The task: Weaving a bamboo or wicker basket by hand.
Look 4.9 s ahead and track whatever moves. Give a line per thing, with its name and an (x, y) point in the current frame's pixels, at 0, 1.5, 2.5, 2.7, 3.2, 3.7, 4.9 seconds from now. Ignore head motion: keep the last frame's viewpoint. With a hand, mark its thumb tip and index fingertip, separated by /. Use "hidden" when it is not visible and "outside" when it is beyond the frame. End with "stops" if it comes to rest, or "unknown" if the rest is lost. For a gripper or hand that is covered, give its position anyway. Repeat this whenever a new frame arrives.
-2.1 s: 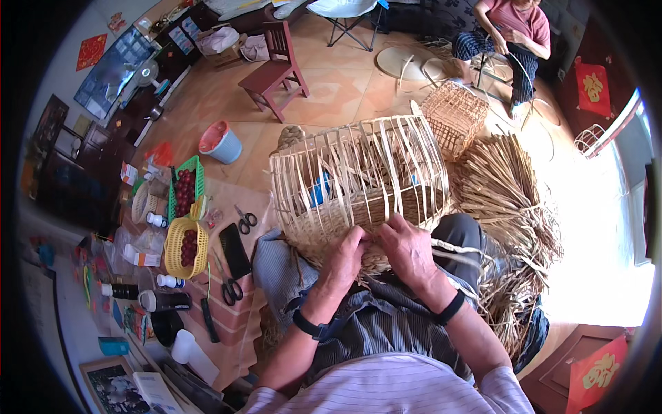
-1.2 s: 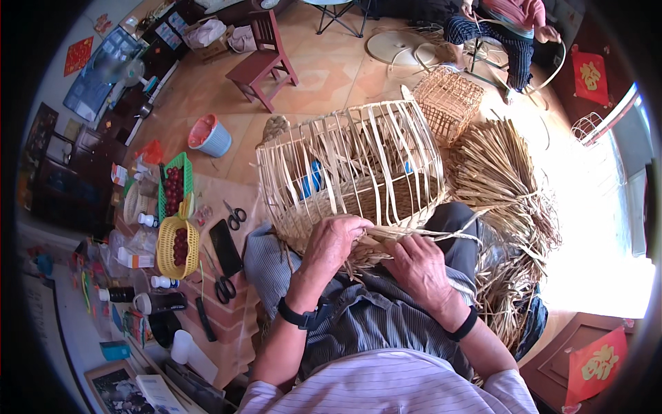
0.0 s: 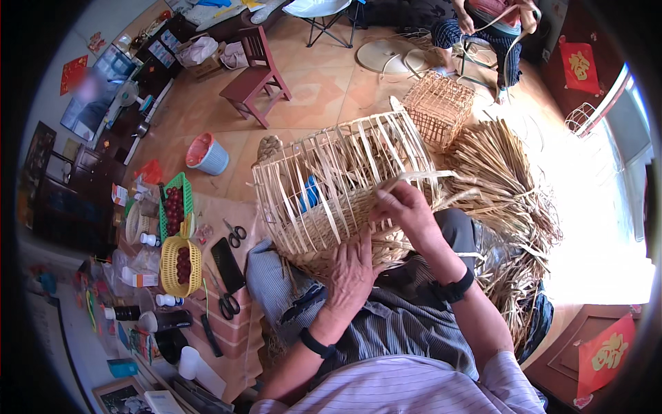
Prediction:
black remote control: (211, 335) (211, 335) (211, 335) (211, 335) (211, 335) (212, 343) (197, 316)
bunch of straw weaving strands: (398, 182) (401, 253) (366, 271) (361, 272) (364, 271) (383, 273) (383, 271)
left hand: (379, 262)/(366, 226) (375, 255)/(378, 238) (337, 264)/(339, 242) (324, 262)/(332, 242) (331, 256)/(341, 243) (219, 308)/(212, 301) (215, 315)/(215, 310)
right hand: (378, 192)/(373, 193) (424, 203)/(422, 199) (431, 221)/(424, 229) (435, 225)/(429, 234) (391, 290)/(394, 291) (401, 282)/(401, 285) (402, 282)/(404, 285)

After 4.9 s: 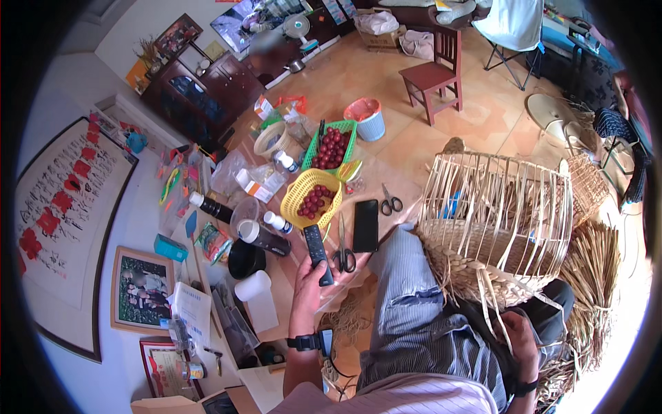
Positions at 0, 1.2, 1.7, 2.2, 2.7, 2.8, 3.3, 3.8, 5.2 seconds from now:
black remote control: (318, 255) (327, 240) (316, 259) (306, 271) stops
bunch of straw weaving strands: (489, 305) (486, 303) (486, 301) (485, 301) (483, 300) (483, 299) (485, 295) (503, 288) (487, 234)
left hand: (325, 261)/(327, 257) (323, 241)/(332, 235) (322, 258)/(323, 257) (317, 278)/(303, 275) (309, 265)/(296, 253) (341, 268)/(340, 250) (468, 277)/(485, 262) (480, 277)/(486, 267) (486, 267)/(482, 265)
right hand: (497, 323)/(496, 326) (496, 322)/(494, 321) (494, 324)/(493, 322) (496, 324)/(494, 323) (506, 316)/(492, 320) (500, 320)/(487, 320) (483, 330)/(479, 335) (503, 300)/(507, 286) (496, 268)/(497, 241)

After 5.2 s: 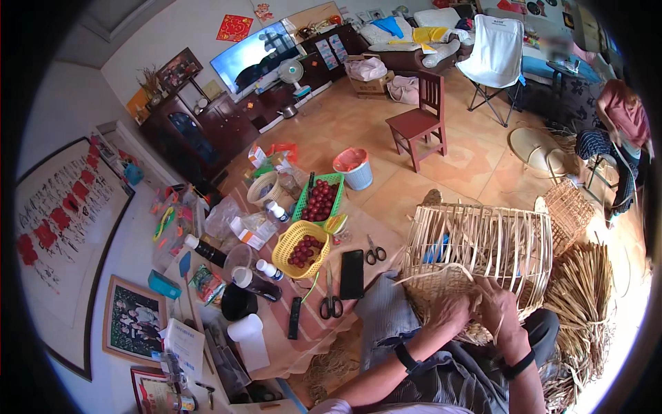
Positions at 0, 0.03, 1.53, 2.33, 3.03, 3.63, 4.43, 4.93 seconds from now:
bunch of straw weaving strands: (468, 275) (470, 276) (499, 278) (480, 337) (470, 325) (500, 305) (479, 305) (482, 308)
left hand: (469, 305)/(465, 304) (469, 305)/(466, 304) (478, 304)/(465, 308) (469, 313)/(474, 300) (467, 308)/(469, 303) (465, 325)/(471, 302) (469, 316)/(471, 309) (477, 329)/(474, 313)
right hand: (477, 305)/(477, 281) (477, 304)/(477, 280) (508, 295)/(508, 298) (532, 331)/(516, 351) (464, 346)/(466, 340) (514, 299)/(508, 294) (486, 300)/(486, 296) (487, 303)/(493, 294)

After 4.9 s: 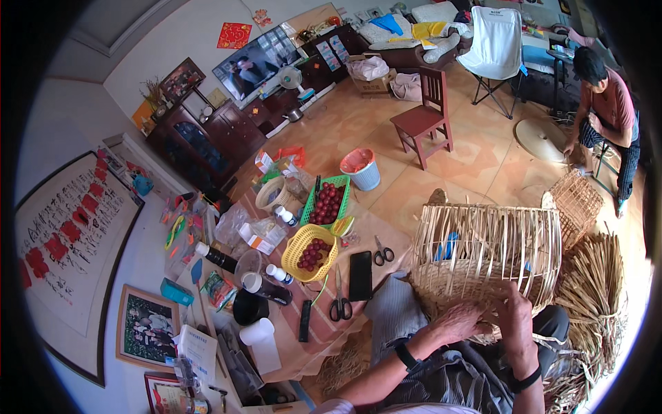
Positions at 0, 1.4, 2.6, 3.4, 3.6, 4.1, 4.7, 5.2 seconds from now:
partly woven basket: (486, 264) (496, 255) (510, 260) (489, 262) (488, 262) (487, 265) (495, 259) (493, 260)
bunch of straw weaving strands: (491, 306) (466, 324) (491, 325) (493, 308) (493, 309) (493, 313) (493, 326) (501, 324)
single straw strip: hidden (536, 394) (585, 342) (541, 343) (538, 350) (542, 334) (545, 365) (556, 347)
left hand: (487, 328)/(483, 311) (448, 293)/(443, 295) (464, 300)/(468, 291) (476, 301)/(486, 291) (480, 303)/(488, 290) (480, 312)/(482, 308) (479, 310)/(490, 299) (482, 311)/(489, 305)
right hand: (496, 301)/(502, 291) (524, 403)/(531, 396) (578, 351)/(582, 346) (493, 312)/(500, 304) (494, 312)/(499, 308) (492, 317)/(497, 310) (500, 345)/(508, 342) (510, 337)/(519, 331)

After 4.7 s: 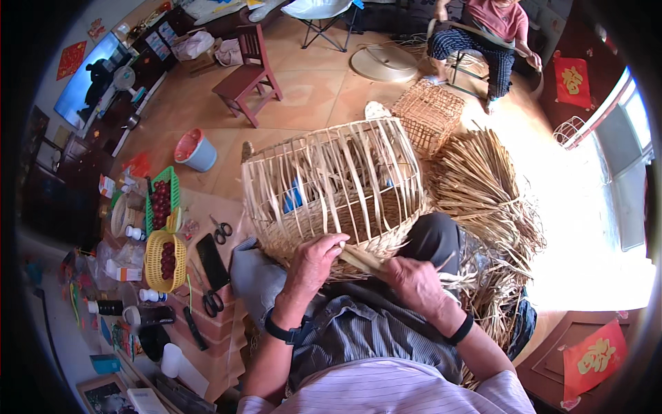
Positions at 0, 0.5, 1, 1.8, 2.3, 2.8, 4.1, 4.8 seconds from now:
bunch of straw weaving strands: (364, 260) (371, 255) (372, 250) (372, 246) (396, 195) (334, 241) (367, 249) (370, 262)
single straw strip: (451, 277) (454, 256) hidden hidden hidden hidden hidden hidden
left hand: (339, 249)/(346, 234) (342, 249)/(348, 241) (343, 248)/(347, 241) (352, 251)/(351, 241) (356, 256)/(352, 232) (365, 256)/(355, 235) (350, 239)/(339, 252) (322, 246)/(324, 228)
right hand: (383, 276)/(391, 270) (391, 264)/(397, 255) (354, 262)/(359, 265) (372, 261)/(377, 254) (374, 206)/(371, 209) (354, 229)/(352, 220) (381, 235)/(387, 240) (405, 258)/(395, 261)

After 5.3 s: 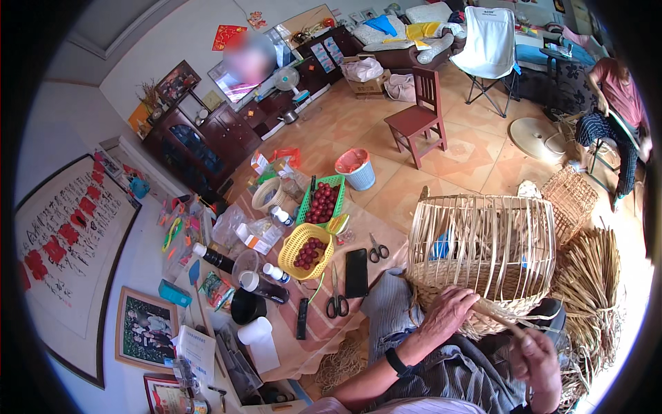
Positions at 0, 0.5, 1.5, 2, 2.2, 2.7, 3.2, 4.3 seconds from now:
bunch of straw weaving strands: (499, 317) (501, 299) (483, 307) (508, 281) (491, 318) (490, 321) (488, 329) (517, 290)
left hand: (471, 309)/(477, 294) (470, 300)/(474, 291) (478, 314)/(475, 294) (483, 307)/(480, 290) (480, 303)/(481, 294) (465, 288)/(478, 284) (478, 300)/(487, 291) (482, 305)/(485, 297)
right hand: (529, 335)/(516, 348) (482, 302)/(486, 296) (484, 285)/(488, 280) (519, 287)/(522, 286) (490, 328)/(492, 333) (543, 312)/(531, 333) (507, 346)/(492, 348) (499, 299)/(500, 297)

